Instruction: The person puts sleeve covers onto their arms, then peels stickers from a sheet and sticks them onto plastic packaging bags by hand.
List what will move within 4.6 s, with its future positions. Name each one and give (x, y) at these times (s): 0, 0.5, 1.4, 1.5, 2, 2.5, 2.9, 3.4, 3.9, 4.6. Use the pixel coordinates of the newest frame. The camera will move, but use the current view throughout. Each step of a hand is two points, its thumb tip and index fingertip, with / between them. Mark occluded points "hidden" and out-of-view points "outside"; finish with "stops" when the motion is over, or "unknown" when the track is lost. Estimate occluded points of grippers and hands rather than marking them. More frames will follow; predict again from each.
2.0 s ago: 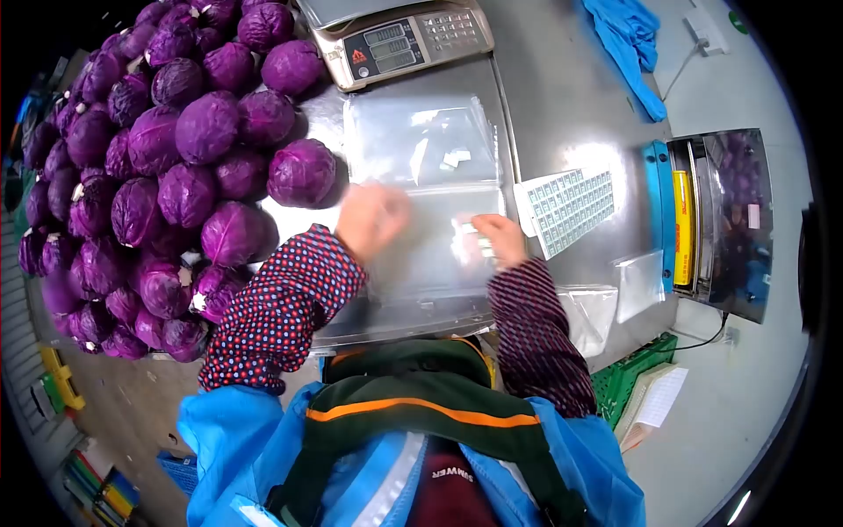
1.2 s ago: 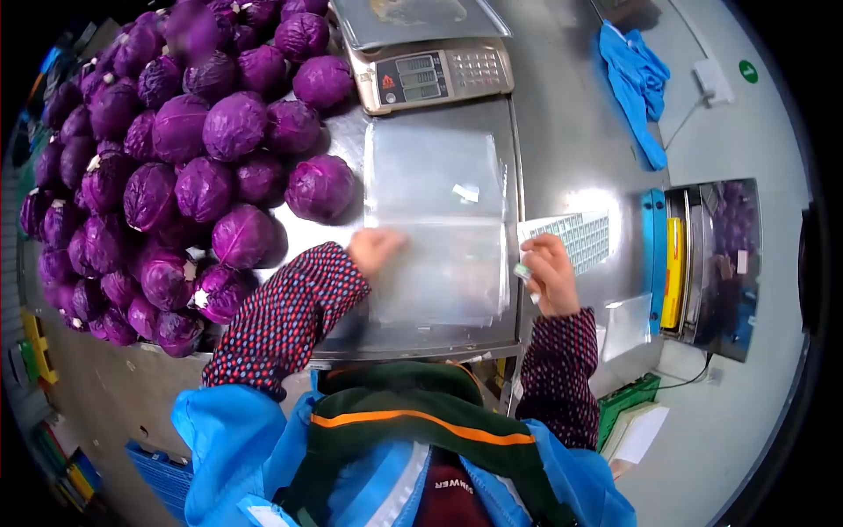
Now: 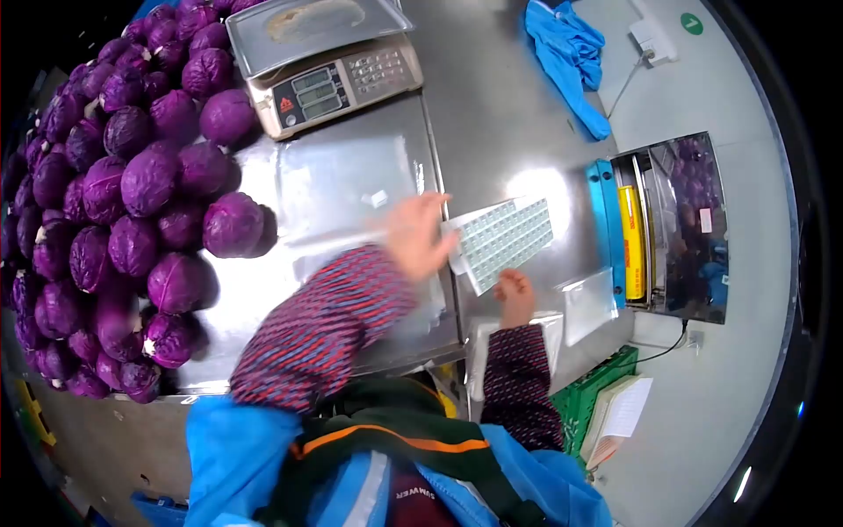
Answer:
sheet of green and white stickers: (503, 241) (507, 322) (464, 377) (453, 366) (471, 363) (487, 371) (498, 347) (540, 248) stops
clear plastic bag: hidden hidden hidden hidden hidden hidden hidden (372, 291) (340, 202) hidden
strip of stickers: hidden hidden hidden hidden hidden hidden hidden (421, 292) (424, 282) (427, 263)
left hand: (441, 230)/(431, 192) (472, 277)/(475, 258) (421, 350)/(439, 340) (427, 355)/(446, 346) (438, 325)/(438, 314) (475, 330)/(473, 320) (501, 300)/(496, 294) (370, 319)/(372, 301) (304, 267)/(302, 256) (328, 303)/(323, 296)
right hand: (503, 275)/(504, 272) (542, 300)/(538, 270) (512, 384)/(512, 362) (507, 381)/(507, 365) (531, 365)/(535, 325) (514, 343)/(526, 325) (533, 307)/(539, 304) (423, 276)/(428, 282) (411, 259)/(412, 259) (417, 259)/(427, 247)

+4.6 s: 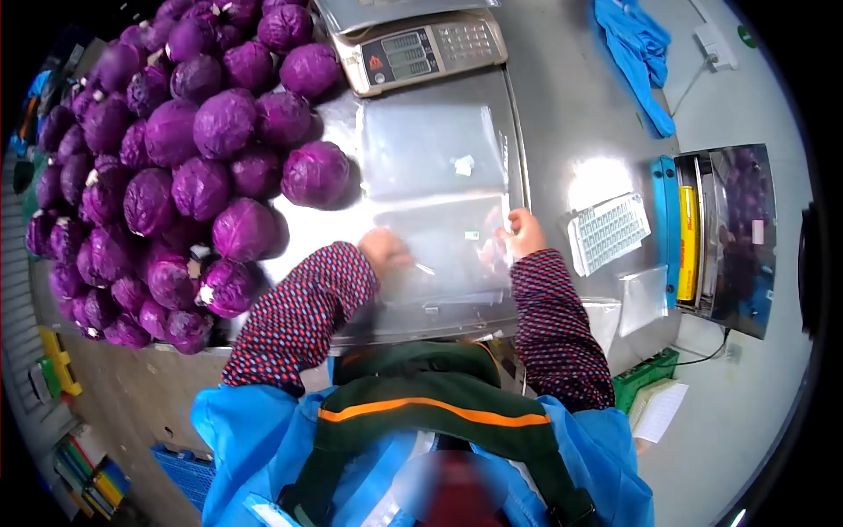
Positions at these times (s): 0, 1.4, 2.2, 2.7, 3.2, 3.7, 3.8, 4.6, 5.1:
sheet of green and white stickers: (610, 232) (610, 232) (575, 248) (593, 211) (602, 151) (602, 151) (602, 151) (602, 151) (552, 260)
left hand: (409, 261)/(404, 254) (411, 243)/(414, 241) (567, 217)/(565, 207) (555, 228)/(547, 213) (414, 268)/(411, 262) (408, 259)/(409, 253) (400, 230)/(399, 224) (585, 178)/(561, 140) (529, 240)/(539, 229)
right hand: (499, 227)/(509, 217) (509, 268)/(513, 261) (589, 217)/(584, 207) (600, 219)/(597, 218) (517, 229)/(524, 226) (518, 237)/(529, 243) (525, 233)/(531, 236) (545, 275)/(548, 283) (650, 250)/(655, 232)

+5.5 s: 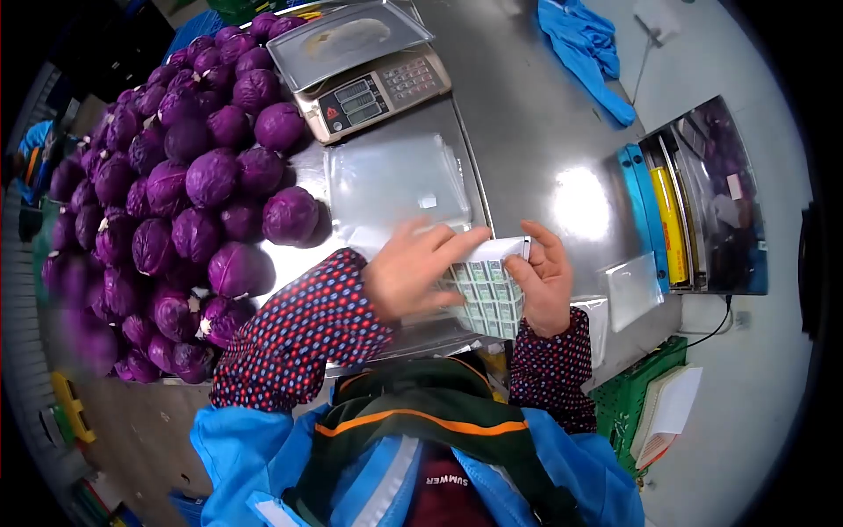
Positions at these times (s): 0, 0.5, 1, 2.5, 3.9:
sheet of green and white stickers: (485, 287) (463, 317) (466, 314) (472, 315) (566, 287)
left hand: (453, 290)/(475, 228) (447, 312)/(491, 284) (449, 296)/(479, 271) (465, 291)/(480, 268) (568, 277)/(567, 264)
right hand: (516, 263)/(526, 222) (518, 311)/(519, 285) (532, 305)/(535, 304) (548, 293)/(544, 289) (574, 269)/(577, 265)

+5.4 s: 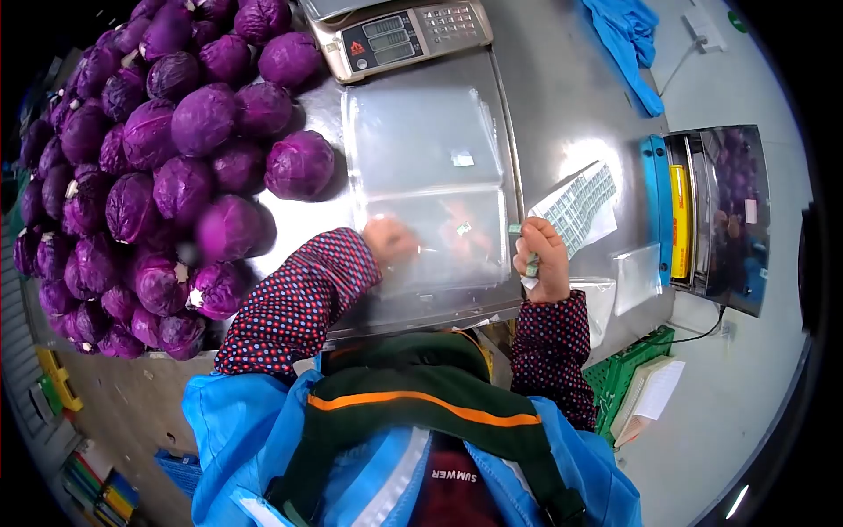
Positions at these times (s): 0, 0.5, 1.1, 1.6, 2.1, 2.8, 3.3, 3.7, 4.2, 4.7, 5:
sheet of green and white stickers: (577, 211) (577, 211) (577, 211) (577, 211) (577, 211) (611, 209) (601, 274) (592, 288) (522, 336) (532, 337) (535, 339)
clear plastic bag: (432, 240) (424, 144) hidden hidden hidden hidden hidden hidden hidden hidden hidden
strip of stickers: (529, 261) (520, 250) (517, 243) hidden hidden hidden hidden hidden hidden hidden hidden
left hand: (412, 250)/(405, 243) (401, 246)/(403, 238) (383, 211)/(384, 207) (376, 207)/(373, 204) (375, 187)/(374, 185) (557, 220)/(557, 199) (555, 210)/(561, 178) (505, 234)/(497, 167) (431, 264)/(439, 224) (485, 322)/(509, 293) (510, 329)/(529, 305)
right hand: (526, 228)/(521, 225) (507, 220)/(515, 202) (496, 218)/(496, 201) (500, 207)/(499, 186) (535, 219)/(536, 212) (589, 242)/(593, 229) (592, 249)/(591, 226) (593, 268)/(589, 247) (569, 320)/(561, 290) (566, 334)/(563, 309) (573, 334)/(570, 305)

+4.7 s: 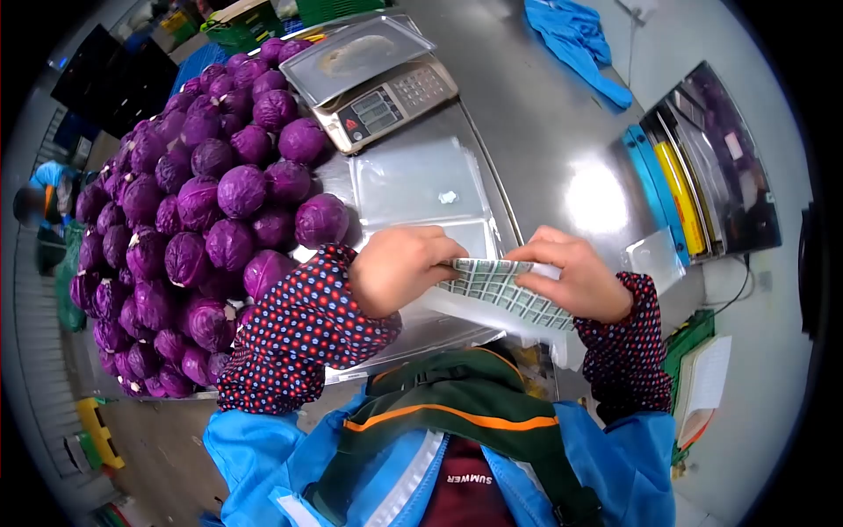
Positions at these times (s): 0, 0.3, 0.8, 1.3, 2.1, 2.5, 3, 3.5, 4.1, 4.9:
sheet of green and white stickers: (495, 290) (509, 303) (502, 297) (513, 307) (556, 273) (572, 230) stops
clear plastic bag: hidden hidden hidden hidden hidden hidden (425, 262) (406, 180) hidden hidden
left hand: (451, 283)/(463, 257) (474, 288)/(486, 266) (498, 278)/(510, 256) (508, 271)/(509, 260) (558, 228)/(556, 224) (489, 236)/(488, 214) (408, 283)/(410, 271) (383, 243)/(386, 234) (395, 271)/(395, 262) (374, 238)/(374, 237)
right hand: (523, 279)/(514, 259) (537, 284)/(526, 260) (541, 273)/(537, 256) (541, 284)/(543, 238) (587, 226)/(594, 223) (564, 223)/(561, 236) (457, 246)/(464, 255) (460, 243)/(460, 244) (455, 249)/(458, 240) (460, 222)/(460, 209)

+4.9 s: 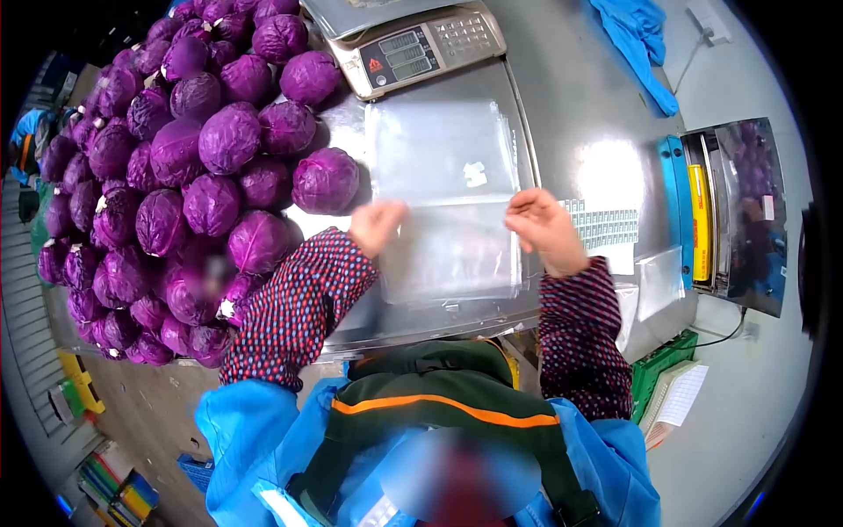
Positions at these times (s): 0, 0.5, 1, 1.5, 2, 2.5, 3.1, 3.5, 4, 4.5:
clear plastic bag: hidden hidden hidden hidden hidden hidden (449, 250) (440, 155) hidden hidden
left hand: (393, 215)/(392, 212) (405, 225)/(407, 228) (496, 245)/(498, 213) (567, 213)/(561, 212) (573, 213)/(567, 216) (560, 211)/(556, 204) (403, 280)/(413, 257) (412, 245)/(409, 240) (405, 277)/(412, 256) (415, 252)/(410, 254)
right hand: (506, 225)/(506, 206) (542, 226)/(545, 213) (564, 236)/(567, 220) (581, 216)/(577, 207) (592, 215)/(590, 208) (607, 203)/(608, 201) (502, 229)/(512, 221) (525, 242)/(521, 243) (489, 222)/(501, 199) (518, 240)/(522, 214)

